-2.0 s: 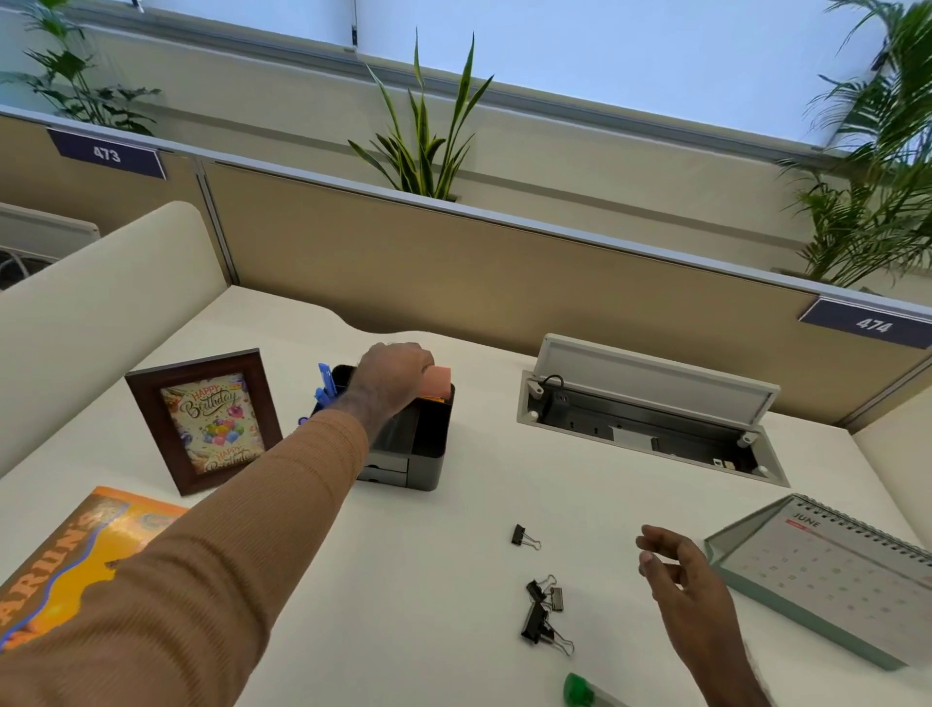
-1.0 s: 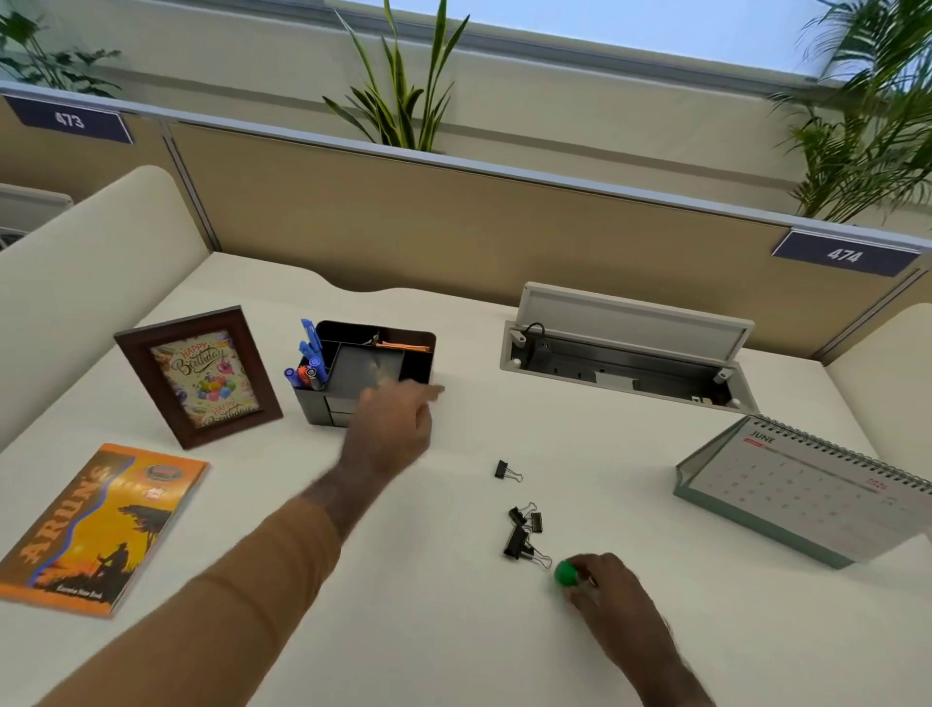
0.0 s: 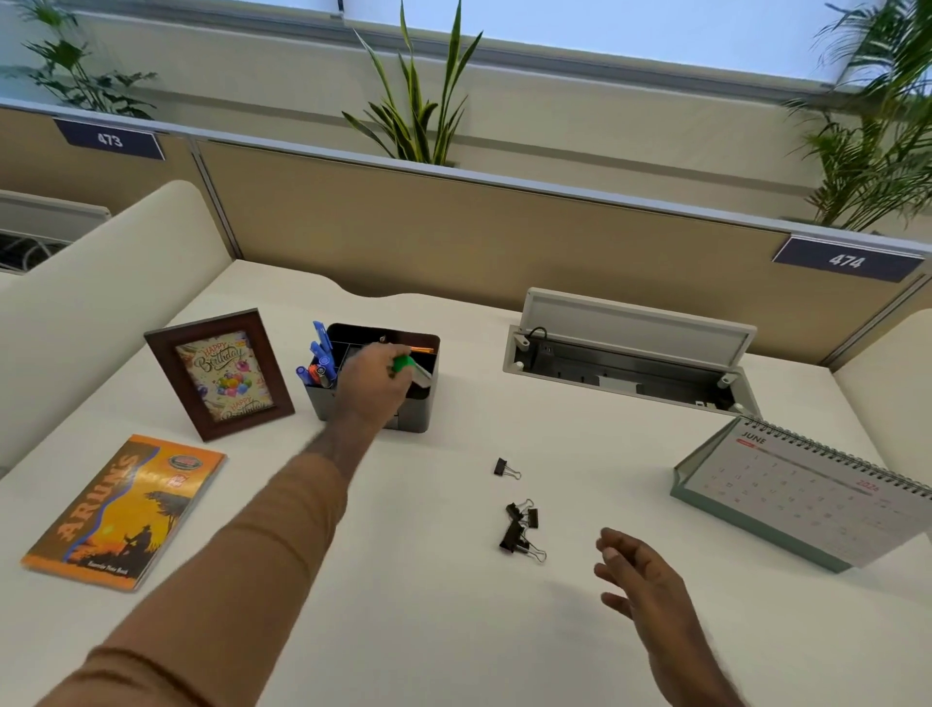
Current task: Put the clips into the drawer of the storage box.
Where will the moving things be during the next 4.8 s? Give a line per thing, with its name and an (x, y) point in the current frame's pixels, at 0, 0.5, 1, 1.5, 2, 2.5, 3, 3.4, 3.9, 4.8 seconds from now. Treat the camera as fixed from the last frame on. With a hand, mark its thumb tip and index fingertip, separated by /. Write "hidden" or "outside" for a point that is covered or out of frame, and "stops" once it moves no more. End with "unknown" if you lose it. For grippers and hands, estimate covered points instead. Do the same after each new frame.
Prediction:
clear drawer of the storage box: (360, 398) (360, 398) (360, 398) (360, 398) (342, 400) (340, 410) (337, 426) (362, 436) stops
large black binder clip: (513, 538) (513, 538) (513, 538) (513, 538) (513, 538) (513, 538) (513, 538) (513, 538) (517, 544) (495, 564)
left hand: (406, 365)/(403, 346) (412, 377)/(419, 376) (407, 363)/(416, 364) (371, 429)/(368, 421) (372, 415)/(381, 415) (360, 420)/(373, 437) (354, 444)/(362, 457) (366, 513)/(368, 518) (396, 614)/(400, 613) (495, 555)/(502, 538)
right hand: (608, 554)/(602, 538) (650, 600)/(640, 579) (625, 562)/(625, 535) (412, 428)/(424, 378) (398, 421)/(412, 381) (398, 421)/(412, 380) (466, 408)/(474, 374) (533, 561)/(525, 535) (545, 553)/(536, 550) (525, 563)/(528, 550)

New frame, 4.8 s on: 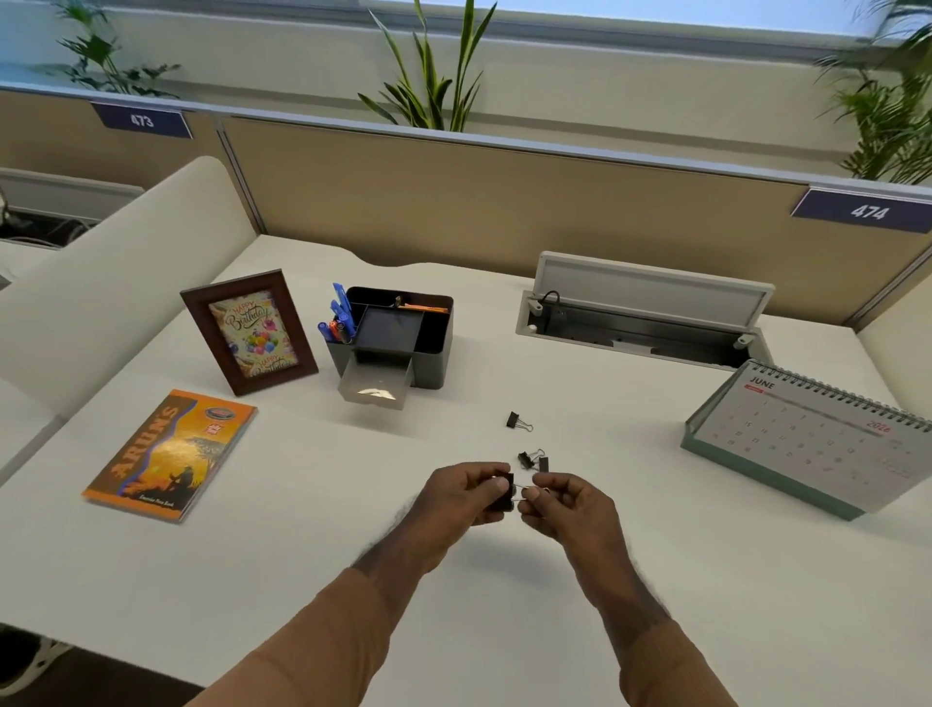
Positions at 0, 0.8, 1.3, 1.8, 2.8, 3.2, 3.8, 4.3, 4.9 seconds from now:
large black binder clip: (502, 493) hidden hidden (379, 378) stops
black binder clip: (527, 496) (534, 510) (534, 513) (521, 478) (360, 357) (372, 371) (368, 370) stops
black binder clip: (543, 462) (543, 462) (543, 462) (543, 462) (543, 462) (547, 473) (566, 469) (503, 454) (375, 350)
left hand: (502, 484)/(510, 471) (384, 384)/(381, 378) (388, 379)/(383, 381) (420, 425)/(428, 418) (356, 352)/(357, 352) (356, 368)/(361, 377) (368, 365)/(367, 376) (475, 442)/(480, 446) (364, 343)/(364, 343)
right hand: (531, 493)/(534, 482) (572, 523)/(564, 508) (527, 519)/(529, 497) (527, 483)/(521, 481) (551, 483)/(547, 448) (545, 484)/(543, 468) (553, 475)/(562, 461) (498, 461)/(503, 441) (550, 482)/(549, 460)

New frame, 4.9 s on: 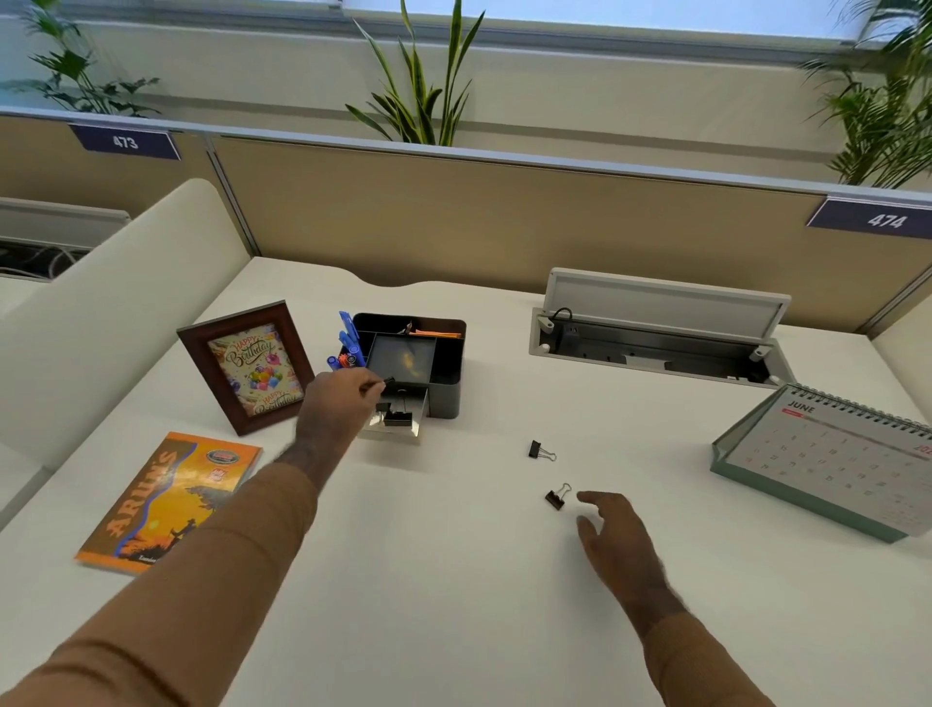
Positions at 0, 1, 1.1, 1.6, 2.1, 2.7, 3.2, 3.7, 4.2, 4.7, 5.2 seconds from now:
black binder clip: (555, 499) (565, 510) (566, 510) (515, 480) (490, 455) (390, 407) hidden hidden hidden hidden hidden
black binder clip: (536, 450) (536, 450) (536, 450) (536, 450) (536, 450) (536, 450) (542, 469) (547, 452) (470, 464) (407, 406) hidden
left hand: (380, 379)/(378, 378) (381, 411)/(386, 411) (389, 400)/(387, 407) (496, 475)/(499, 465) (474, 463)/(476, 465) (382, 404)/(374, 411) (396, 411)/(382, 408) (396, 399)/(394, 410) (465, 459)/(471, 451) (411, 414)/(410, 402) (395, 410)/(395, 408)
right hand: (583, 519)/(580, 495) (579, 520)/(563, 512) (582, 521)/(565, 511) (528, 486)/(518, 473) (533, 484)/(527, 473) (545, 472)/(533, 434) (543, 474)/(543, 468) (540, 459)/(546, 444) (481, 464)/(481, 453) (518, 460)/(517, 448) (599, 480)/(594, 468)

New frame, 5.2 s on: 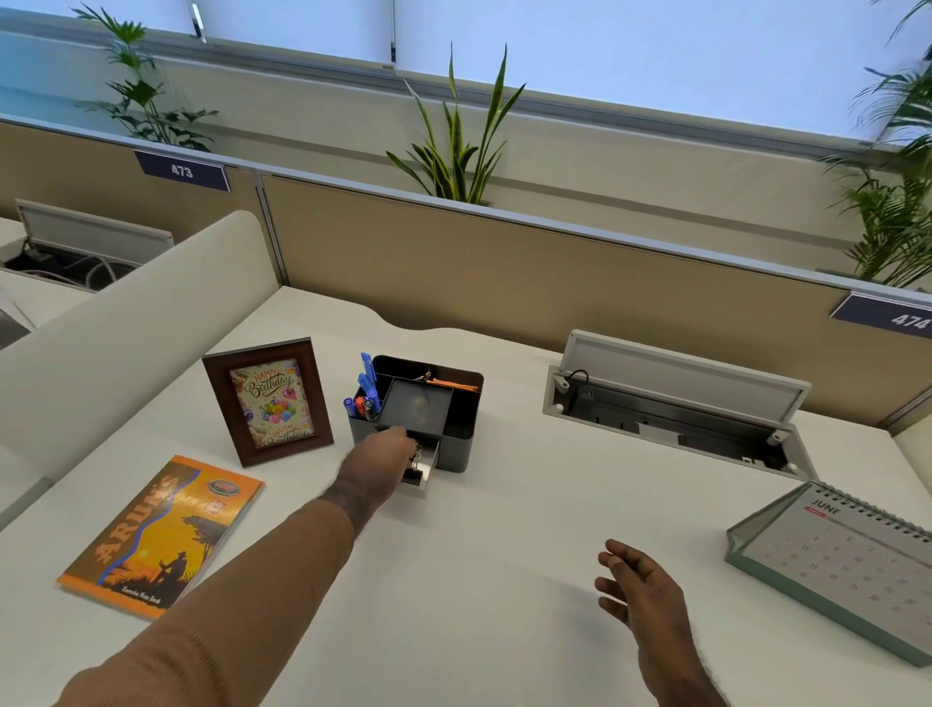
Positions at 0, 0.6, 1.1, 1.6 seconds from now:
clear drawer of the storage box: (417, 464) (417, 464) (388, 453) (393, 438)
left hand: (405, 459)/(405, 457) (408, 447)/(409, 453) (394, 498)/(406, 488) (413, 477)/(411, 457)
right hand: (611, 562)/(606, 547) (603, 517)/(635, 482) (463, 469)/(483, 419) (448, 467)/(466, 423)

